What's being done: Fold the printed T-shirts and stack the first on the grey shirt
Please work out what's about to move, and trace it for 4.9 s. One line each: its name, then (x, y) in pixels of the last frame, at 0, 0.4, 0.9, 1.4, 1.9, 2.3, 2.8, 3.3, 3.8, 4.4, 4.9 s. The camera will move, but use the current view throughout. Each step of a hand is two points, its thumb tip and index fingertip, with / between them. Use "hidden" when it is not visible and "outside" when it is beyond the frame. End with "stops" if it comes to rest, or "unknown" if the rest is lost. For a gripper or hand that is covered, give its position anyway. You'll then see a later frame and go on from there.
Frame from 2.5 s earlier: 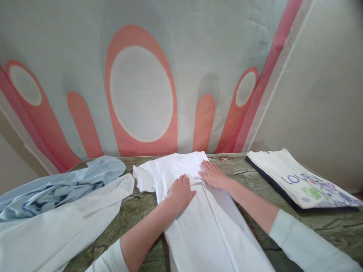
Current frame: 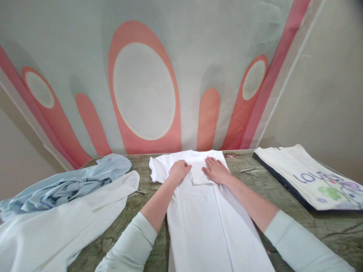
left hand: (191, 167)/(188, 169) (191, 170)/(190, 170) (189, 168)/(188, 166) (222, 164)/(214, 157) (208, 166)/(202, 159) (192, 166)/(189, 159) (210, 176)/(207, 166) (205, 173)/(200, 164) (202, 165)/(192, 158) unknown

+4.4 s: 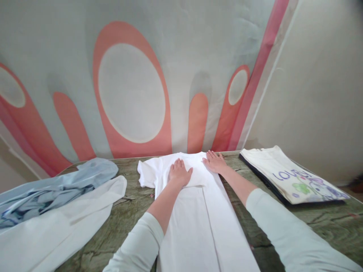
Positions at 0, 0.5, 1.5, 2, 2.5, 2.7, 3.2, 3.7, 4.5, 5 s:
white T-shirt: (194, 211) (194, 212) (192, 212) (193, 216) (193, 217) (193, 218) (192, 219) (193, 217) (194, 219) (193, 222)
right hand: (204, 159)/(206, 153) (208, 167)/(208, 160) (208, 199)/(201, 189) (209, 203)/(201, 190) (208, 203)/(198, 191) (209, 207)/(198, 195) outside/(202, 245) (204, 193)/(199, 180) (196, 201)/(191, 185) (205, 200)/(201, 185)

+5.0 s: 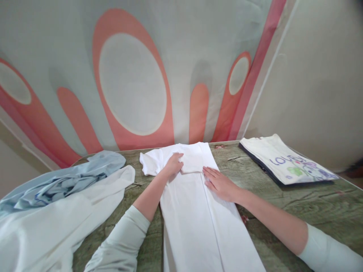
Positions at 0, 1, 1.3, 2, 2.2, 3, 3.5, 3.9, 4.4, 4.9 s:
white T-shirt: (196, 202) (200, 216) (202, 218) (201, 207) (200, 203) (200, 203) (202, 204) (201, 206) (200, 205) (201, 208)
left hand: (181, 163)/(183, 155) (201, 174)/(201, 174) (202, 175)/(202, 175) (199, 170)/(200, 162) (198, 167)/(200, 160) (198, 168)/(200, 160) (198, 168)/(200, 160) (196, 169)/(198, 161) (199, 176)/(206, 172) (206, 190)/(211, 183)
right hand: (206, 183)/(202, 171) (215, 197)/(207, 180) (234, 221)/(218, 206) (208, 185)/(201, 172) (209, 188)/(201, 175) (223, 209)/(211, 187) outside/(240, 264) (225, 219)/(211, 196) (223, 269)/(203, 222) (214, 194)/(206, 178)

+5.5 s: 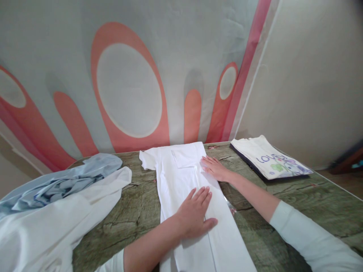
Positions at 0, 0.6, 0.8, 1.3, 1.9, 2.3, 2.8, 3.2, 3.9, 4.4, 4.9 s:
left hand: (218, 221)/(213, 195) (230, 251)/(221, 212) (231, 253)/(221, 213) (230, 251)/(221, 212) (218, 234)/(221, 213) (204, 205)/(202, 187) (181, 173)/(184, 172) (183, 174)/(184, 173) (184, 177)/(184, 177) (185, 177)/(184, 179) (186, 179)/(187, 175)
right hand: (204, 169)/(201, 161) (199, 166)/(200, 157) (199, 159)/(201, 152) (195, 155)/(197, 149) (188, 156)/(189, 148) (181, 156)/(180, 153) (186, 160)/(186, 154) (185, 162)/(186, 155) (183, 162)/(181, 163) (182, 165)/(179, 162) (181, 166)/(179, 162)

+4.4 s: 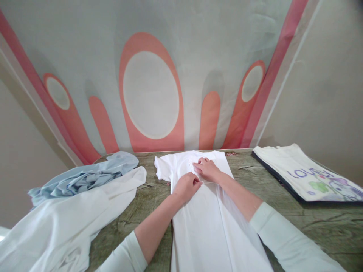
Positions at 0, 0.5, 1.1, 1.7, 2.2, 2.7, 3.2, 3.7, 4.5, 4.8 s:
left hand: (200, 183)/(199, 185) (202, 186)/(202, 181) (201, 184)/(201, 185) (200, 184)/(200, 185) (204, 185)/(204, 184) (206, 187)/(207, 183) (216, 192)/(215, 177) (214, 180)/(212, 176) (206, 172)/(208, 163) (209, 173)/(202, 163)
right hand: (197, 169)/(193, 166) (196, 170)/(193, 166) (212, 173)/(205, 169) (208, 181)/(206, 172) (209, 182)/(205, 172) (217, 177)/(208, 169) stops

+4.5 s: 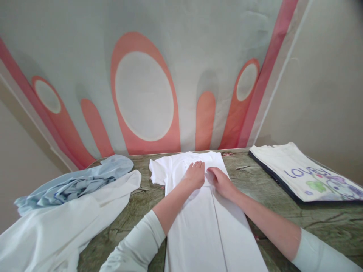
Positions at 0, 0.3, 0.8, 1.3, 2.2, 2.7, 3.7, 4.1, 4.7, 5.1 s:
white T-shirt: (202, 209) (202, 210) (202, 210) (203, 212) (202, 212) (202, 212) (203, 212) (204, 212) (204, 210) (209, 206)
left hand: (202, 174)/(204, 165) (205, 175)/(198, 165) (198, 171)/(197, 163) (194, 169)/(189, 162) (200, 191)/(202, 182) (201, 191)/(199, 187) (186, 177)/(185, 173) unknown
right hand: (216, 179)/(206, 171) (216, 179)/(207, 171) (216, 180)/(206, 171) (216, 180)/(206, 172) (216, 177)/(209, 170) (210, 181)/(206, 175) (203, 190)/(198, 177) (204, 189)/(198, 176) unknown

